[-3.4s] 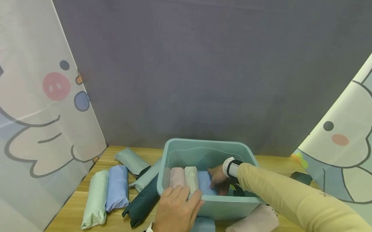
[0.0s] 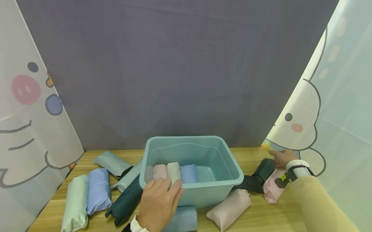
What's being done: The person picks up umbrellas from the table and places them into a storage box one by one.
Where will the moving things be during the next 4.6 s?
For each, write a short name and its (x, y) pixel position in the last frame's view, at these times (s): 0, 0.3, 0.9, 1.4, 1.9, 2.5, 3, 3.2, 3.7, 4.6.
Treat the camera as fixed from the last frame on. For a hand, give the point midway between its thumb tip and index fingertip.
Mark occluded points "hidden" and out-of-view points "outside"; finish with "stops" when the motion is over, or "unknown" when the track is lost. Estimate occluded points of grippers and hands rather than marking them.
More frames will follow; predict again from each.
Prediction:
dark green folded umbrella: (263, 171) (263, 171) (262, 170) (259, 167) (257, 166) (259, 165) (260, 159) (261, 155) (261, 141) (233, 120)
right hand: (277, 155) (272, 167) (271, 171) (265, 168) (264, 168) (268, 166) (269, 161) (269, 156) (267, 141) (237, 121)

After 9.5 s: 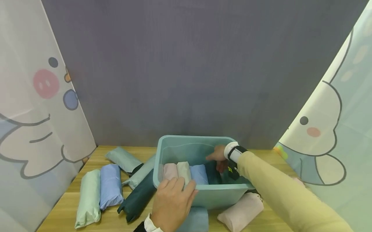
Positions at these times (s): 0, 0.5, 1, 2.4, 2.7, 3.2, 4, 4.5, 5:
black folded umbrella: hidden (263, 186) (263, 186) (259, 188) (259, 188) (259, 188) (261, 190) (262, 175) (265, 164)
right hand: (210, 163) (250, 129) (279, 154) (252, 183) (250, 186) (249, 187) (249, 188) (257, 173) (261, 157)

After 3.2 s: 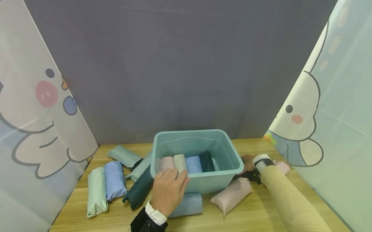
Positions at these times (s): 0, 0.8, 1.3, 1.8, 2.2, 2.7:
black folded umbrella: (248, 175) (249, 176) (250, 163) (252, 153) (255, 138) (257, 129)
right hand: (239, 174) (239, 175) (246, 161) (249, 147) (256, 135) (260, 119)

